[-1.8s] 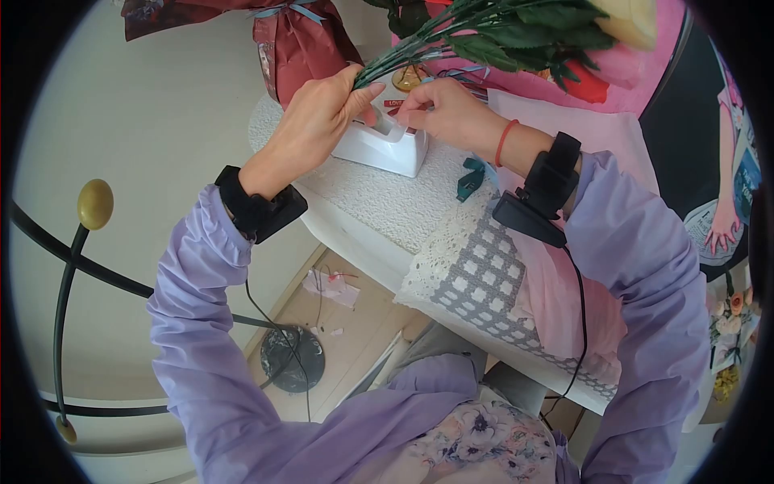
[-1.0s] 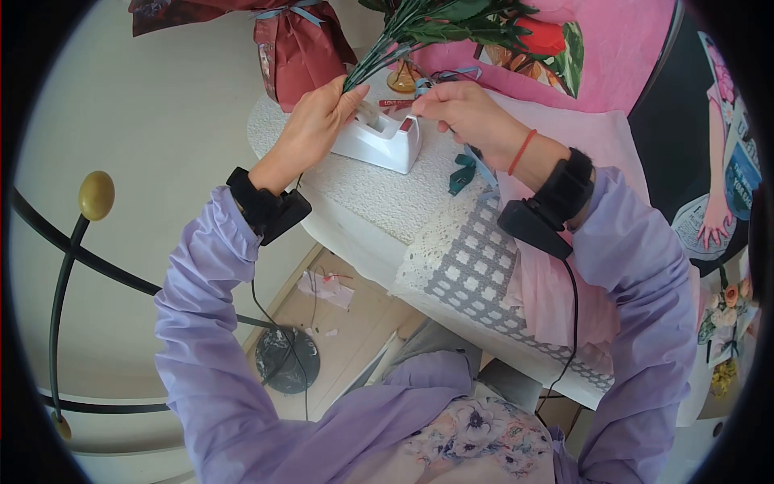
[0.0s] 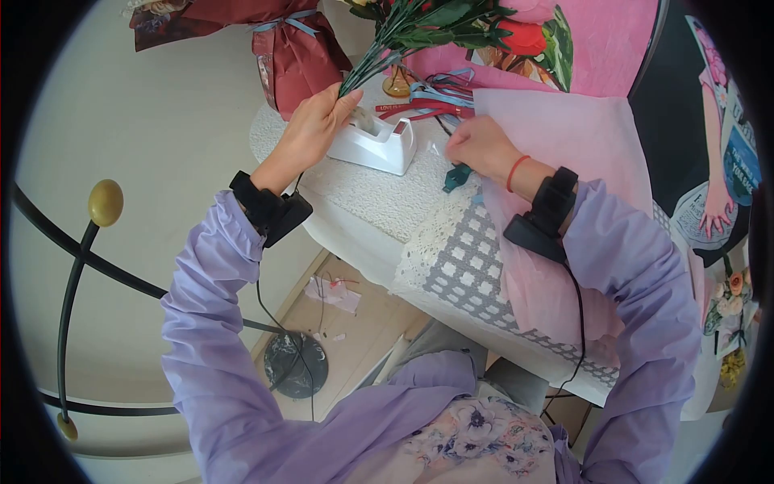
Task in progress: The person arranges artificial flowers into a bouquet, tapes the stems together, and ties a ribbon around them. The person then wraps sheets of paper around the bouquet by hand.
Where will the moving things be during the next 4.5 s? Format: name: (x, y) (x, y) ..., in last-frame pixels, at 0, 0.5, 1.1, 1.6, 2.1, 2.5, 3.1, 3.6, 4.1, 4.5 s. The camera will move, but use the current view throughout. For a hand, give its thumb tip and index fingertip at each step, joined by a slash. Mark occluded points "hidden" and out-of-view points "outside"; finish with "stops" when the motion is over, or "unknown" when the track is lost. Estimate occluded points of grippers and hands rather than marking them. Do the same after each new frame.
bunch of multicolored artificial roses: (405, 22) outside (660, 38) (684, 62) (696, 79) (720, 102) (731, 120) (715, 95) (723, 100) hidden
strip of clear tape: (435, 149) (425, 89) (614, 132) (637, 140) (631, 143) (657, 171) (669, 195) (668, 183) (682, 184) (687, 180)
left hand: (358, 93)/(346, 105) (395, 79)/(387, 106) (627, 145)/(605, 170) (649, 166)/(634, 186) (650, 174)/(635, 196) (657, 198)/(641, 213) (656, 231)/(639, 234) (658, 213)/(643, 221) (678, 188)/(679, 213) (689, 191)/(700, 210)
right hand: (443, 150)/(447, 150) (443, 85)/(458, 95) (630, 147)/(641, 167) (649, 151)/(656, 172) (645, 152)/(643, 149) (666, 173)/(644, 147) (682, 205)/(656, 176) (680, 195)/(670, 189) (695, 197)/(681, 189) (700, 186)/(688, 176)

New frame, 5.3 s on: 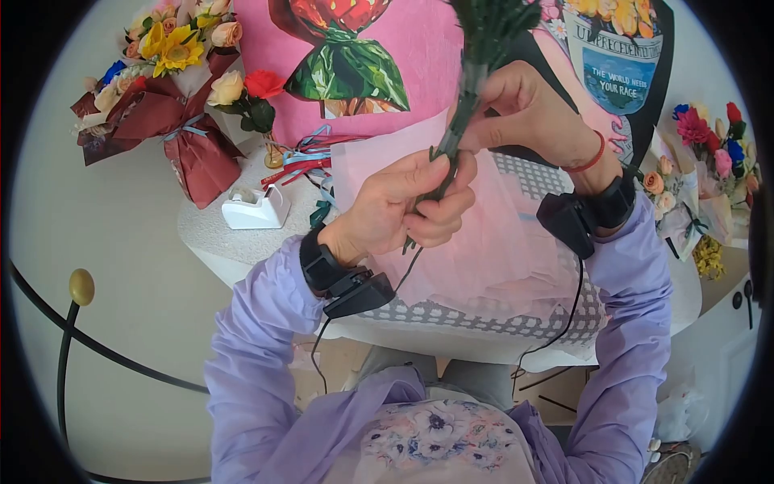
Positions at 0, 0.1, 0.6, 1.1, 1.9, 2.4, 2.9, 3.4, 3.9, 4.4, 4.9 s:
bunch of multicolored artificial roses: (484, 39) (474, 33) (451, 33) (420, 29) outside outside outside (452, 1) (492, 20) (464, 12) (469, 16)
strip of clear tape: (455, 139) (451, 131) (440, 128) (436, 127) (436, 128) (444, 105) (436, 107) (448, 114) (457, 129) (451, 118) (452, 121)
left hand: (440, 149)/(445, 190) (438, 141)/(457, 183) (432, 130)/(447, 175) (411, 129)/(427, 179) (421, 128)/(416, 178) (427, 104)/(452, 154) (414, 104)/(431, 153) (411, 105)/(433, 157) (437, 128)/(449, 179) (403, 104)/(420, 181) (404, 101)/(414, 189)
right hand: (461, 141)/(461, 140) (460, 135)/(461, 137) (451, 135)/(459, 136) (456, 129)/(441, 122) (446, 135)/(437, 123) (452, 108)/(450, 110) (451, 105)/(451, 110) (472, 118)/(462, 118) (475, 131)/(469, 132) (475, 126)/(463, 120) (475, 130)/(459, 129)

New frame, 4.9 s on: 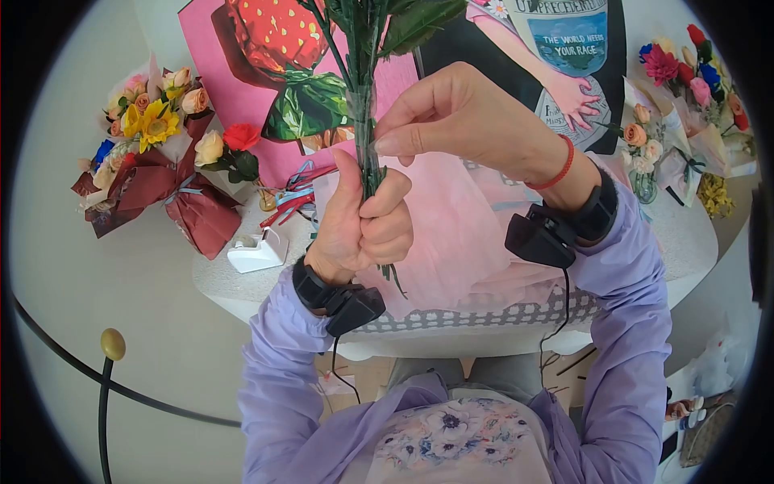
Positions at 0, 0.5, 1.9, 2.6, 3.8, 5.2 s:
bunch of multicolored artificial roses: (363, 42) (373, 39) (441, 55) (513, 67) (581, 121) (563, 93)
left hand: (329, 140)/(360, 211) (323, 147)/(359, 249) (502, 94)/(499, 89) (586, 152)/(575, 136) (483, 170)/(501, 144) (537, 168)/(556, 134)
right hand: (387, 148)/(381, 149) (399, 152)/(360, 147) (551, 137)/(543, 121) (592, 156)/(585, 145) (575, 182)/(574, 153) (575, 164)/(579, 129)

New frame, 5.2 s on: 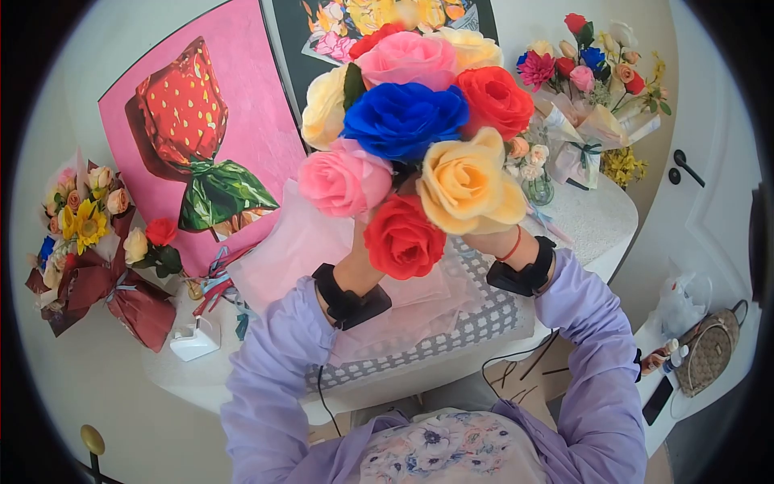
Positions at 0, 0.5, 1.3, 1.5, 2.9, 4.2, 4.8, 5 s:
bunch of multicolored artificial roses: (414, 145) (425, 144) (421, 143) (424, 137) (435, 116) (397, 285) (404, 295) (401, 293)
left hand: (399, 222)/(413, 185) (428, 222)/(415, 187) (406, 213)/(405, 182) (425, 211)/(418, 185) (405, 201)/(394, 148) (360, 286)/(375, 214) (375, 275)/(377, 249) (375, 278)/(370, 253)
right hand: (437, 206)/(437, 171) (442, 199)/(439, 177) (452, 199)/(442, 170) (447, 188)/(447, 162) (454, 170)/(476, 129) (431, 253)/(415, 235) (428, 272)/(420, 242) (422, 279)/(418, 248)

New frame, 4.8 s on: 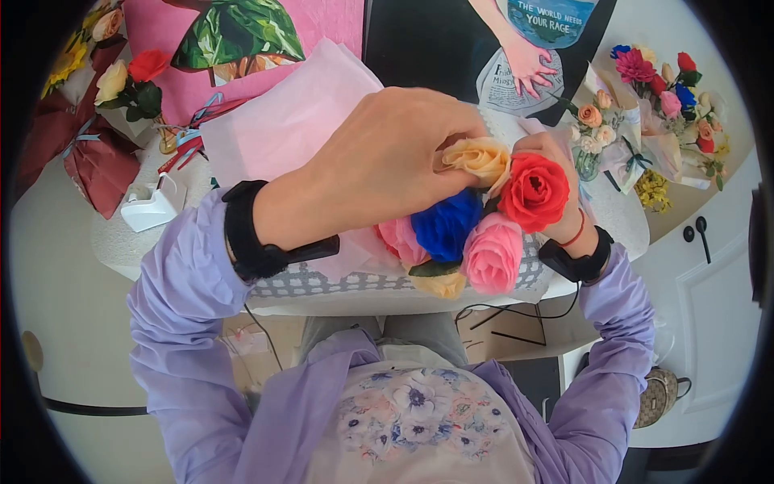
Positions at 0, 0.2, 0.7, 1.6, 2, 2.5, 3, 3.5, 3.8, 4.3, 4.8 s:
bunch of multicolored artificial roses: (474, 212) (469, 207) (463, 196) (454, 193) (452, 191) (450, 193) (450, 193) (449, 174) (452, 191) (452, 203) (449, 188)
left hand: (457, 173)/(476, 139) (456, 176)/(459, 141) (441, 133)/(409, 128) (393, 172)/(426, 103) (405, 181)/(426, 112) (387, 174)/(422, 111) (395, 172)/(445, 119) (406, 151)/(432, 103) (429, 171)/(450, 100) (441, 154)/(463, 137) (419, 99)/(430, 108)
right hand: (499, 194)/(511, 156) (490, 199)/(504, 162) (518, 186)/(507, 161) (489, 176)/(483, 149) (484, 176)/(489, 149) (481, 173)/(481, 143) (488, 168)/(476, 147) (510, 181)/(493, 152) (523, 154)/(512, 134) (510, 177)/(495, 156) (515, 177)/(515, 170)

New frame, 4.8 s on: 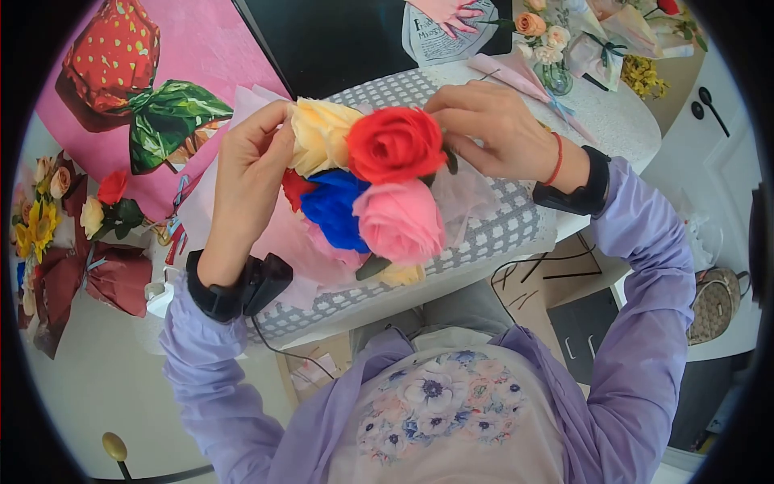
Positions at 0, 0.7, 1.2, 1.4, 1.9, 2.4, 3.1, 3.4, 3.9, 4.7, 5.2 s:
bunch of multicolored artificial roses: (369, 188) (365, 181) (380, 192) (374, 190) (363, 180) (355, 159) (447, 90) (463, 51) (490, 14) (435, 122) (418, 118)
left hand: (293, 124)/(313, 122) (311, 152)/(305, 131) (302, 145)/(307, 138) (303, 141)/(314, 148) (286, 137)/(285, 149) (225, 117)/(237, 96) (270, 85)/outside (276, 21)/outside (390, 104)/outside (340, 58)/outside (397, 40)/outside
right hand: (446, 137)/(438, 131) (433, 144)/(401, 123) (428, 152)/(411, 132) (424, 156)/(410, 137) (440, 144)/(418, 120) (436, 112)/(423, 93) (429, 66)/(402, 26) (379, 48)/(352, 14) (410, 53)/(386, 18) (444, 79)/(434, 39) (439, 60)/(426, 29)

